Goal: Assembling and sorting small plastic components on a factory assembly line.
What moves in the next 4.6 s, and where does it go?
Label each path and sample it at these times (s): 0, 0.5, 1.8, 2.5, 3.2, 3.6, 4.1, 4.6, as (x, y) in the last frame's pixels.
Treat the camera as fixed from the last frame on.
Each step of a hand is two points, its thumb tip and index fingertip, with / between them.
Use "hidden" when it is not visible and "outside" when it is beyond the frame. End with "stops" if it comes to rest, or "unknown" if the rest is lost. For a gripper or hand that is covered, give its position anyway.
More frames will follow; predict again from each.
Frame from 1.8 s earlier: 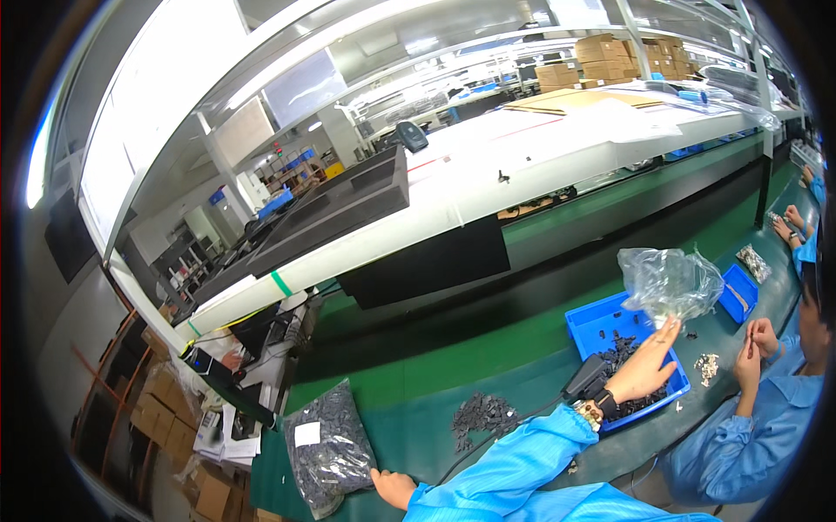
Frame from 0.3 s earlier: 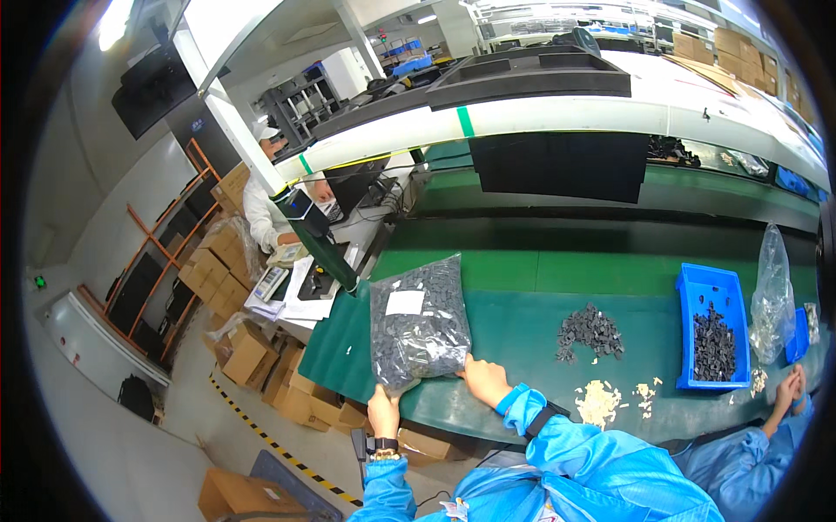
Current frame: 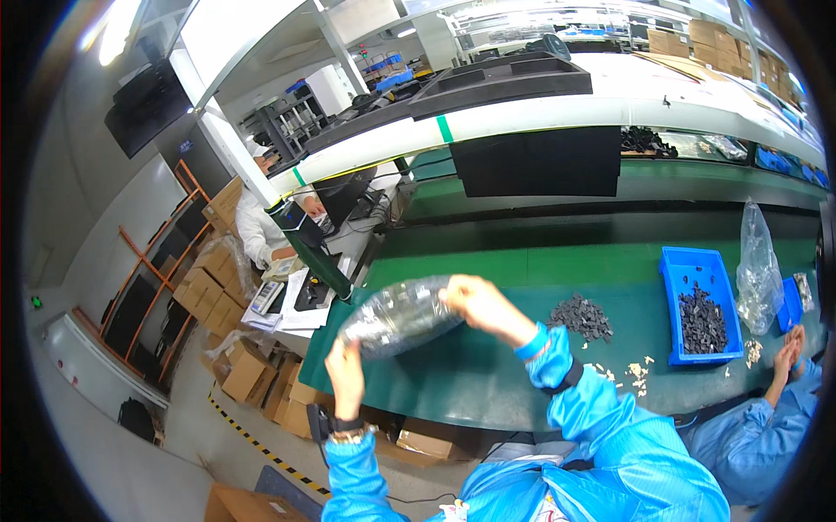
clear bag of black plastic parts: (402, 317) (461, 335) (483, 279) (469, 287) (626, 300) (602, 325) (706, 404) (734, 424)
left hand: (357, 338)/(360, 340) (362, 320)/(380, 347) (469, 428)/(458, 409) (463, 471)/(460, 449) (489, 357)/(486, 354) (562, 260)/(552, 267) (605, 289)/(627, 308) (781, 312)/(769, 327)
right hand: (441, 297)/(453, 309) (508, 274)/(534, 293) (547, 332)/(547, 325) (515, 384)/(495, 361) (592, 427)/(538, 360) (540, 425)/(560, 336) (636, 467)/(681, 397) (760, 353)/(763, 354)

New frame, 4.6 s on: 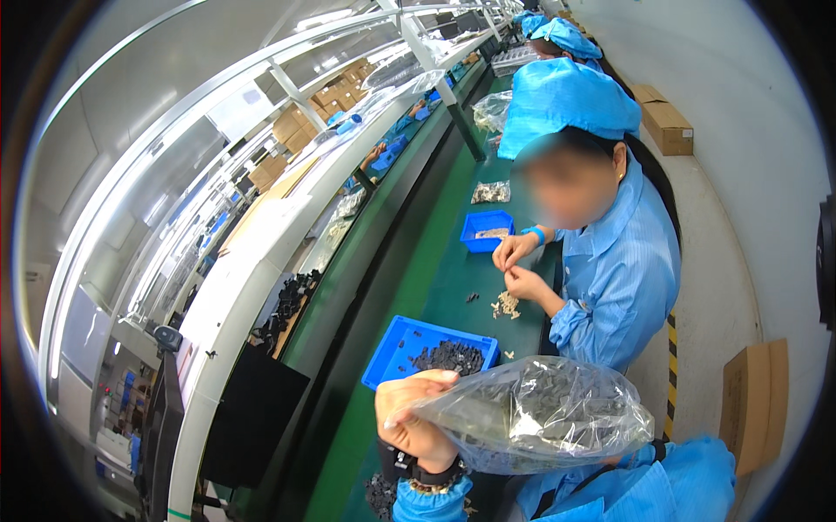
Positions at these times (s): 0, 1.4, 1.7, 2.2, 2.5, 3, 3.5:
clear bag of black plastic parts: (542, 415) (516, 375) (497, 245) stops
left hand: (398, 420)/(433, 393) outside unknown
right hand: (515, 284)/(517, 280) (599, 398)/(605, 380) (596, 388)/(604, 362) (655, 401)/(665, 398) (687, 410)/(688, 413) (693, 385)/(692, 387) (683, 354)/(681, 357)

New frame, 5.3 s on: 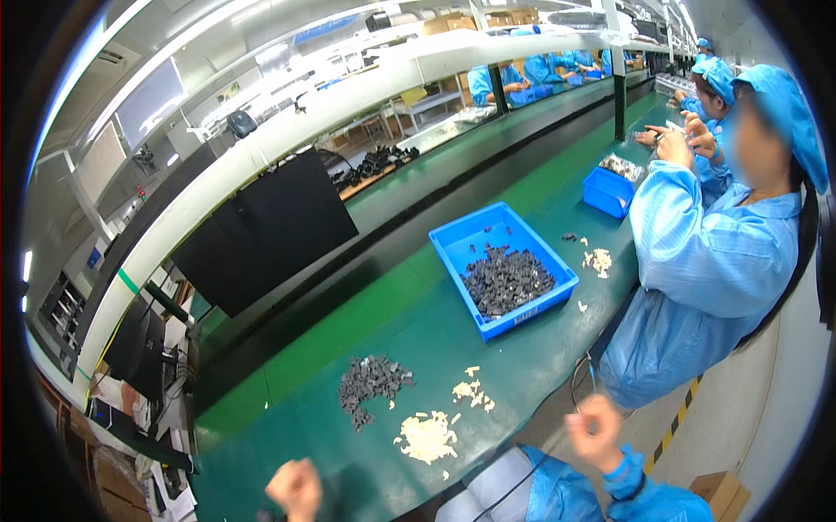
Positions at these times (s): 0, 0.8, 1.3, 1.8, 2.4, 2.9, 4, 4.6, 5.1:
left hand: (295, 482)/(293, 487) (377, 395)/(369, 392) (380, 402)/(379, 394) (381, 406)/(376, 399) (391, 410)/(385, 401) (394, 410)/(388, 401) (394, 412)/(388, 403) (406, 437)/(409, 422) (410, 443)/(408, 442)
right hand: (568, 410)/(576, 410) (516, 346)/(531, 341) (437, 406)/(443, 393) (436, 420)/(434, 417) (497, 390)/(492, 386) (485, 393)/(481, 388) (488, 394)/(486, 388) (413, 435)/(413, 430) (411, 445)/(412, 440)

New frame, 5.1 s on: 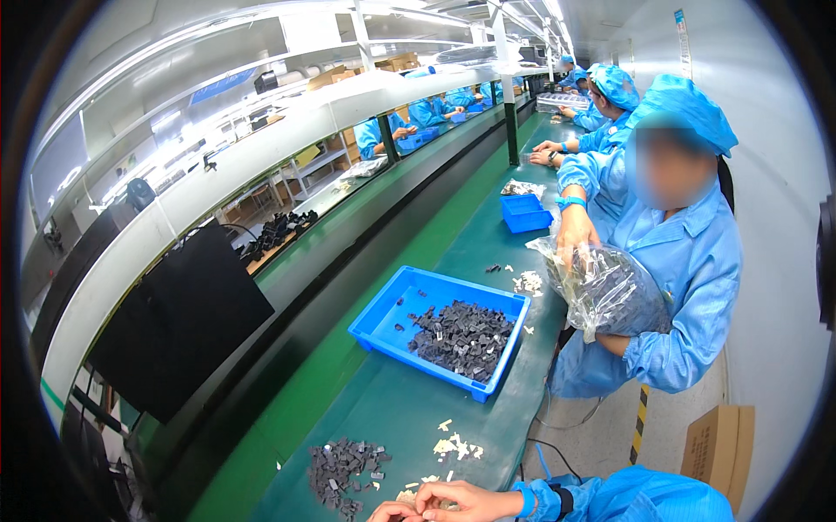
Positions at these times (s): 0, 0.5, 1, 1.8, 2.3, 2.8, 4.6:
small adhesive pad strip: hidden (411, 503) (409, 501) (417, 502) (410, 496) (420, 498) (431, 519)
left hand: (416, 515)/(414, 514) (407, 505)/(408, 502) (403, 503)/(406, 501) (412, 505)/(413, 502) (404, 504)/(402, 498) (412, 507)/(411, 500) (425, 521)/(418, 517)
right hand: (422, 517)/(420, 511) (419, 507)/(416, 500) (419, 504)/(415, 496) (426, 505)/(422, 500) (433, 496)/(434, 491) (428, 496)/(430, 493) (441, 517)/(426, 512)

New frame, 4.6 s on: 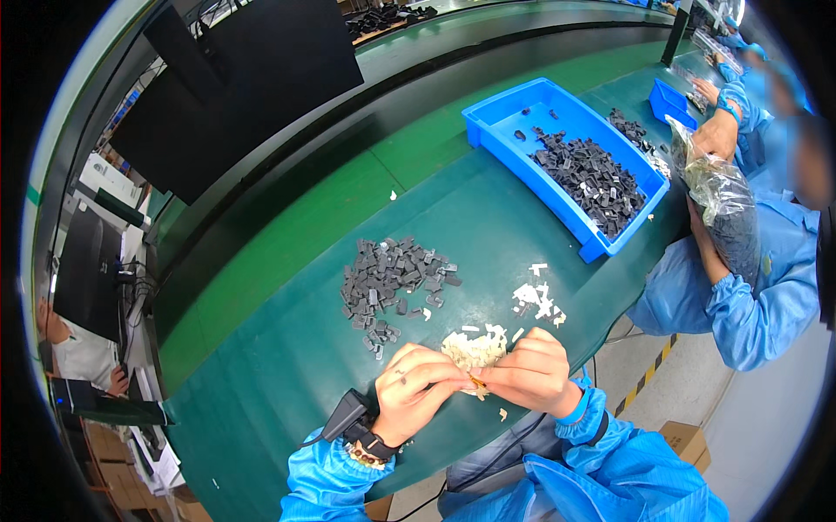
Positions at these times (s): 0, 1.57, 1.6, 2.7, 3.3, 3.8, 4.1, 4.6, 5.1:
small adhesive pad strip: (474, 381) (469, 375) (469, 374) (476, 375) (475, 373) (474, 371) (472, 365) (473, 361) (462, 361)
left hand: (464, 380)/(462, 373) (470, 387)/(461, 379) (470, 388)/(460, 379) (473, 381)/(468, 378) (469, 378)/(466, 369) (468, 373)/(467, 367) (465, 369)/(465, 361) (467, 368)/(463, 356) (459, 366)/(449, 361)
right hand: (484, 382)/(477, 370) (480, 377)/(481, 367) (478, 377)/(479, 367) (481, 377)/(482, 369) (478, 374)/(481, 368) (477, 372)/(479, 362) (478, 366)/(480, 357) (477, 363)/(481, 352) (469, 365)/(471, 356)

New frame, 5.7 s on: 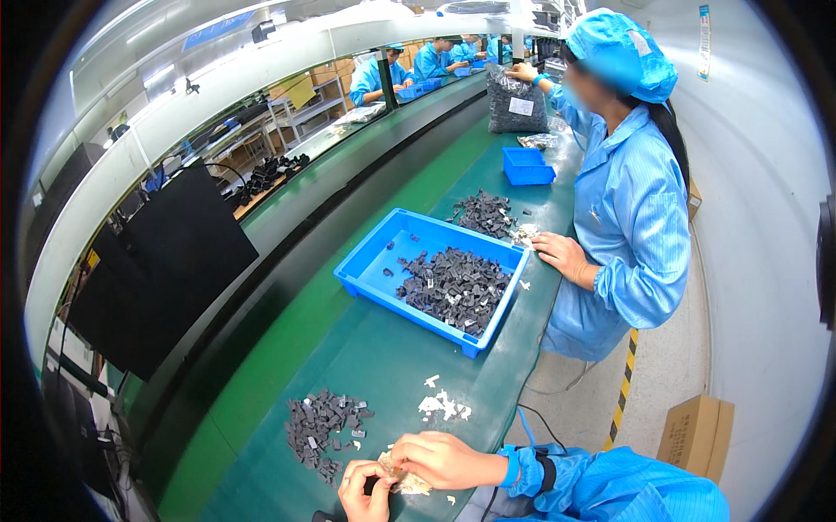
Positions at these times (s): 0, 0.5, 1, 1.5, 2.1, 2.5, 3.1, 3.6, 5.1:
small black plastic piece: hidden hidden hidden (376, 469) (397, 468) (402, 466) (405, 468) (406, 469) (410, 482)
left hand: (389, 476)/(388, 477) (402, 473)/(399, 469) (353, 445)/(343, 438) (368, 467)/(366, 460) (391, 472)/(380, 469) (395, 482)/(389, 464) (399, 486)/(392, 462) unknown
right hand: (401, 468)/(398, 461) (416, 440)/(413, 433) (417, 444)/(415, 439) (407, 461)/(405, 456) (412, 465)/(410, 460) (411, 467)/(412, 460) (414, 465)/(416, 462) (413, 467)/(416, 462) (417, 481)/(417, 472)

